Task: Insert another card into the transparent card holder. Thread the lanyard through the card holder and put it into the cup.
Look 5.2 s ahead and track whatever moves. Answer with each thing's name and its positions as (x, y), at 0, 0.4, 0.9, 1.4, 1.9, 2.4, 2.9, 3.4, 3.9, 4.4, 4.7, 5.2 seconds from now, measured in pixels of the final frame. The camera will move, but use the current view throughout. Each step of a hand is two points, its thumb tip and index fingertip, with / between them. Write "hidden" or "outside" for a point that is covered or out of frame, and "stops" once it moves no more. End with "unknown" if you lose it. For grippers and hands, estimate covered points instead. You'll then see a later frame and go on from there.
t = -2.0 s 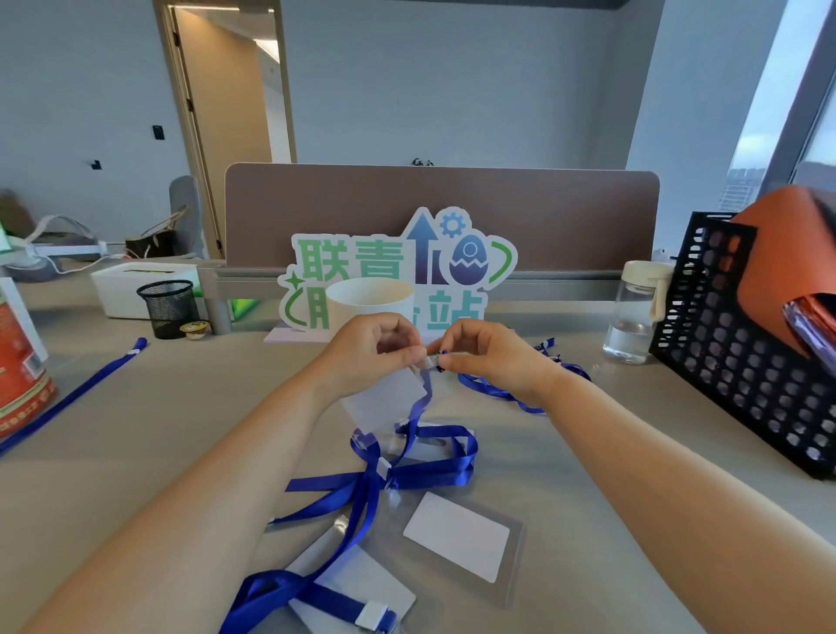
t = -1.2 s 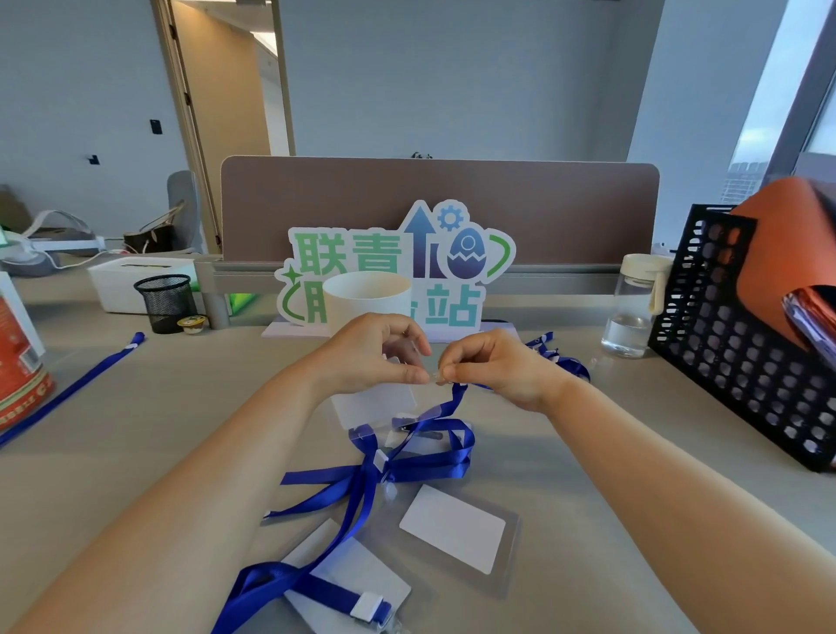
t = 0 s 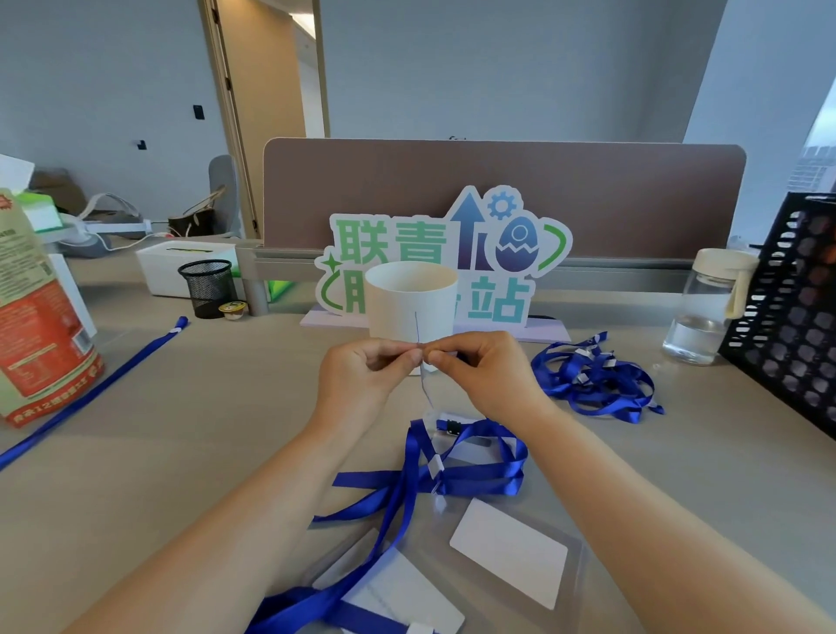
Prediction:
transparent card holder with white card: (421, 365) (426, 369) (425, 374) (425, 366) (424, 356) (419, 358) (412, 372) (394, 387) (396, 389) (398, 484) (396, 475) (336, 438)
blue lanyard: (494, 429) (493, 441) (491, 449) (487, 444) (491, 440) (490, 443) (494, 434) (502, 427) (507, 417) (465, 384) (461, 382) (415, 342)
left hand: (418, 352)/(424, 342) (422, 364)/(433, 351) (415, 363)/(427, 357) (417, 366)/(432, 364) (427, 365)/(430, 360) (417, 363)/(427, 366) (413, 349)/(417, 348) (412, 366)/(403, 349) (439, 379)/(396, 358) (476, 417)/(483, 378) (469, 392)/(488, 382) (373, 339)/(386, 353)
right hand: (430, 352)/(418, 350) (436, 362)/(424, 357) (436, 364)/(424, 365) (438, 367)/(426, 369) (439, 363)/(427, 366) (434, 366)/(422, 369) (439, 361)/(428, 366) (441, 366)/(437, 368) (461, 350)/(469, 361) (486, 297)/(477, 305) (492, 291)/(476, 291) (502, 300)/(484, 308)

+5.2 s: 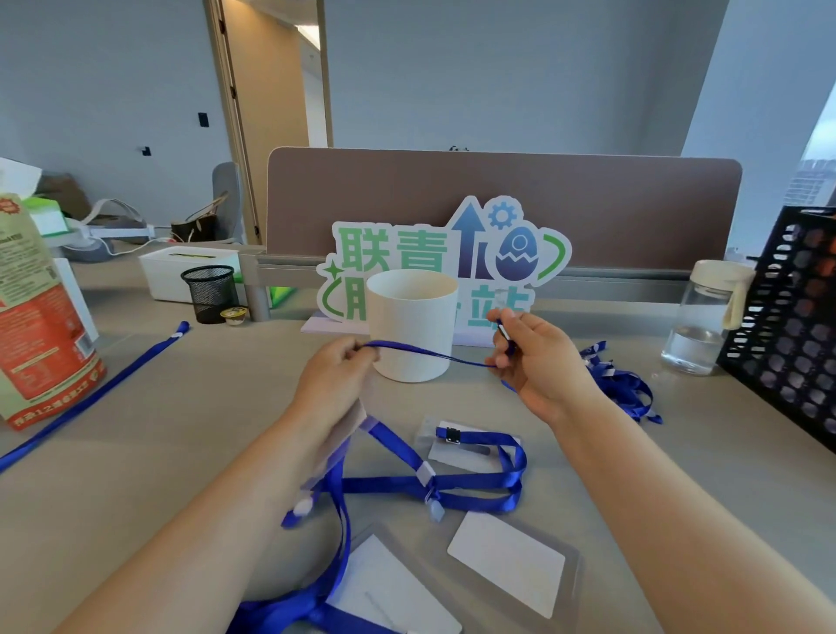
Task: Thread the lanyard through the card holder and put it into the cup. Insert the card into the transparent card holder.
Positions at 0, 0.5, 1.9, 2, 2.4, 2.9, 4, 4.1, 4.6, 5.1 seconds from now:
transparent card holder with white card: (336, 444) (324, 424) (343, 430) (336, 428) (328, 408) (342, 366) (534, 395) (566, 390) (597, 387) (591, 375)
blue lanyard: (415, 349) (422, 358) (425, 377) (420, 377) (432, 286) (393, 278) hidden hidden hidden hidden
blue lanyard with white clasp: hidden hidden hidden hidden hidden hidden hidden hidden (638, 383) (649, 359)
left hand: (375, 346)/(387, 360) (381, 339)/(408, 344) (406, 364)/(405, 378) (401, 368)/(399, 380) (364, 341)/(333, 359) (333, 348)/(338, 335) (526, 358)/(544, 358) (547, 360)/(567, 359) (596, 366)/(598, 360) (588, 353)/(591, 345)
right hand: (502, 309)/(484, 316) (467, 344)/(459, 348) (427, 407)/(431, 407) (436, 397)/(438, 401) (436, 308)/(443, 316) (408, 287)/(412, 286) (614, 395)/(607, 398) (642, 400)/(630, 399) (673, 390)/(642, 365) (689, 337)/(677, 309)

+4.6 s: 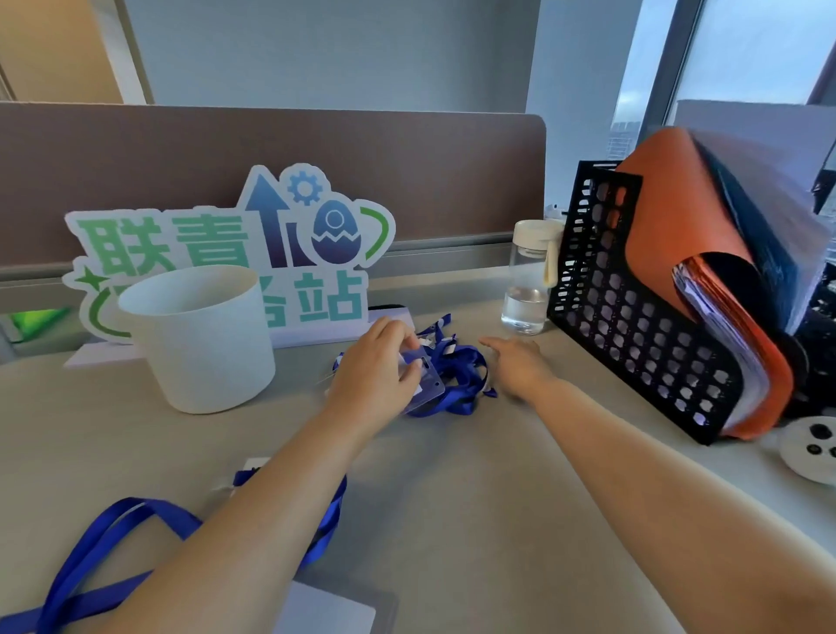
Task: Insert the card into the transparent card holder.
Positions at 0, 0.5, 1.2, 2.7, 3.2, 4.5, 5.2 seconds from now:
transparent card holder with white card: (418, 380) (411, 368) (363, 372) (318, 414) (311, 416) (296, 439) (285, 450)
blue lanyard with white clasp: (457, 369) (465, 340) (428, 373) (379, 417) (378, 413) (364, 407) (362, 409)
left hand: (415, 356)/(415, 351) (407, 343)/(408, 334) (370, 339)/(371, 325) (351, 398)/(349, 380) (349, 394)/(332, 377) (349, 394)/(352, 388) (343, 393)/(342, 397)
right hand: (506, 357)/(480, 336) (509, 305)/(498, 276) (428, 317)/(416, 294) (358, 385)/(359, 352) (363, 393)/(360, 359) (353, 390)/(364, 363) (347, 394)/(360, 357)

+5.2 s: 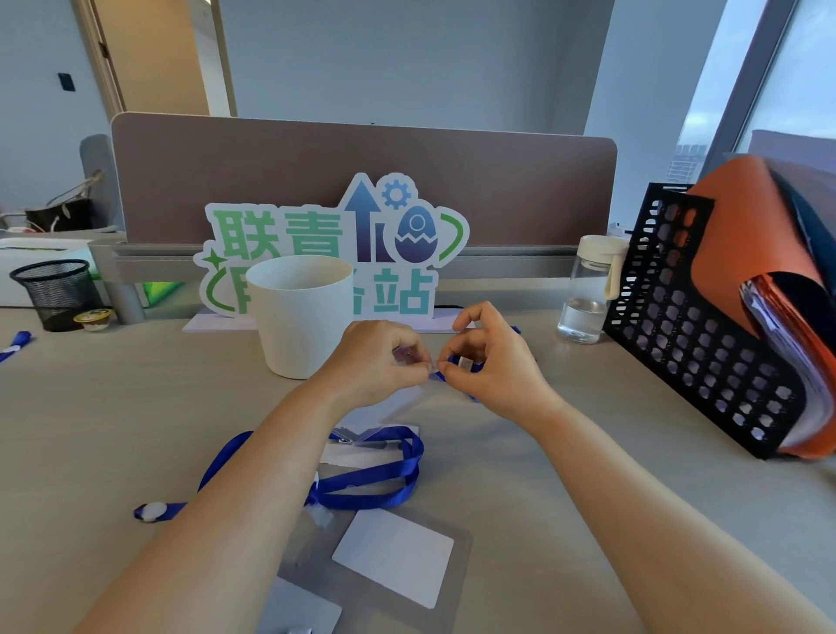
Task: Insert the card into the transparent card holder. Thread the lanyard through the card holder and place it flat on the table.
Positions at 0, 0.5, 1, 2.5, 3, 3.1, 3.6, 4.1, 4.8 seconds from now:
transparent card holder with white card: (383, 407) (379, 405) (351, 384) outside outside outside outside outside outside
blue lanyard with white clasp: (462, 371) (465, 380) (472, 366) outside outside outside outside outside outside
left hand: (432, 366)/(431, 368) (434, 363)/(432, 366) (417, 333)/(414, 342) outside outside outside outside outside outside
right hand: (436, 366)/(455, 334) (437, 361)/(456, 339) (469, 346)/(457, 338) (70, 244)/(2, 230) outside outside outside outside outside

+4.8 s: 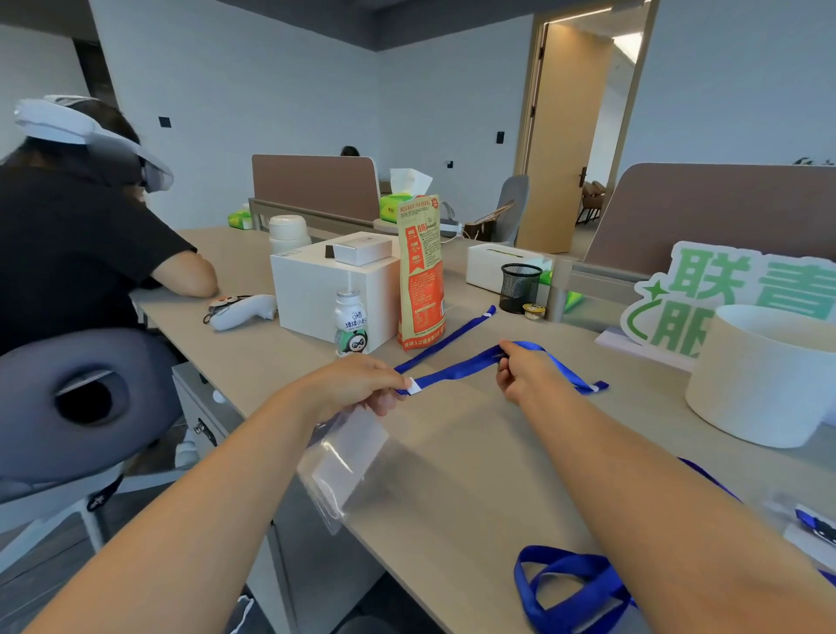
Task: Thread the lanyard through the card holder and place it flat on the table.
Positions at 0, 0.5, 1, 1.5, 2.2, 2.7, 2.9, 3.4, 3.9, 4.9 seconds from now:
transparent card holder with white card: (342, 464) (351, 450) hidden hidden (371, 458) stops
blue lanyard with white clasp: (489, 357) (483, 370) (482, 360) (472, 373) (479, 359) (486, 356) (506, 359) (525, 354) (534, 364) (541, 336)
left hand: (413, 382)/(406, 401) (415, 409)/(408, 413) (482, 348)/(484, 356) (488, 355)/(490, 363) (472, 363)/(472, 371) (485, 368)/(476, 369) (511, 331)/(497, 312) (547, 291)/(549, 287) (558, 288)/(555, 279) (495, 350)/(488, 377)
right hand: (496, 343)/(498, 351) (494, 348)/(495, 353) (494, 335)/(498, 343) (512, 330)/(501, 334) (552, 325)/(548, 324) (568, 314)/(561, 308) (565, 294)/(561, 294) (563, 293)/(570, 291) (577, 270)/(572, 258) (663, 267)/(665, 254)

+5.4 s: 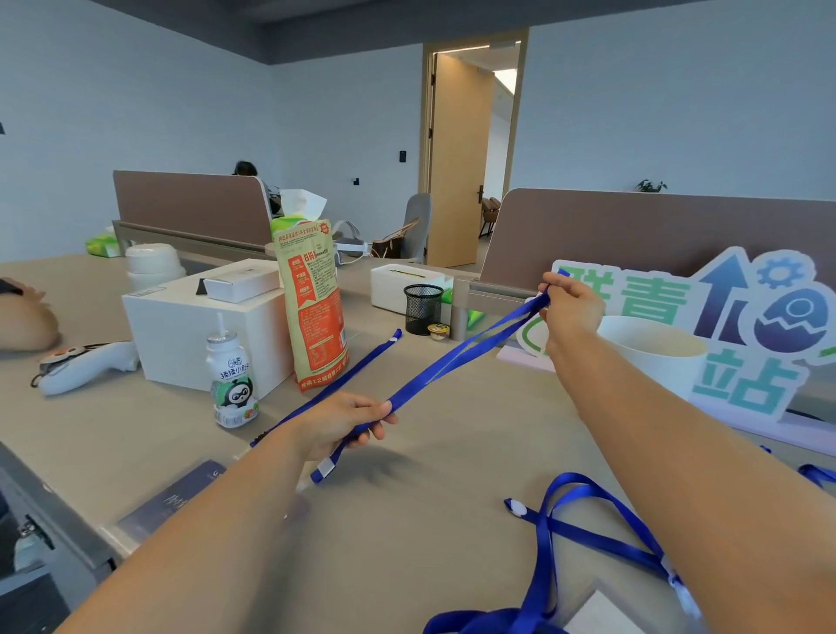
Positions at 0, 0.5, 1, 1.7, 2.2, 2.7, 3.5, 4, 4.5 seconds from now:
blue lanyard with white clasp: (440, 366) (438, 372) (463, 406) (460, 439) (474, 419) (450, 399) (383, 421) (368, 410) (366, 420)
left hand: (391, 405)/(394, 424) (381, 389)/(387, 410) (495, 363)/(482, 342) (439, 315)/(440, 309) (456, 321)/(459, 320) (465, 328)/(466, 332) (392, 349)/(393, 355) (341, 451)/(319, 436) (321, 459)/(309, 462)
right hand: (555, 297)/(541, 277) (525, 307)/(521, 278) (487, 303)/(475, 286) (475, 315)/(462, 303) (466, 308)/(467, 289) (484, 266)/(482, 273) (405, 363)/(420, 363) (380, 384)/(376, 372) (357, 435)/(345, 426)

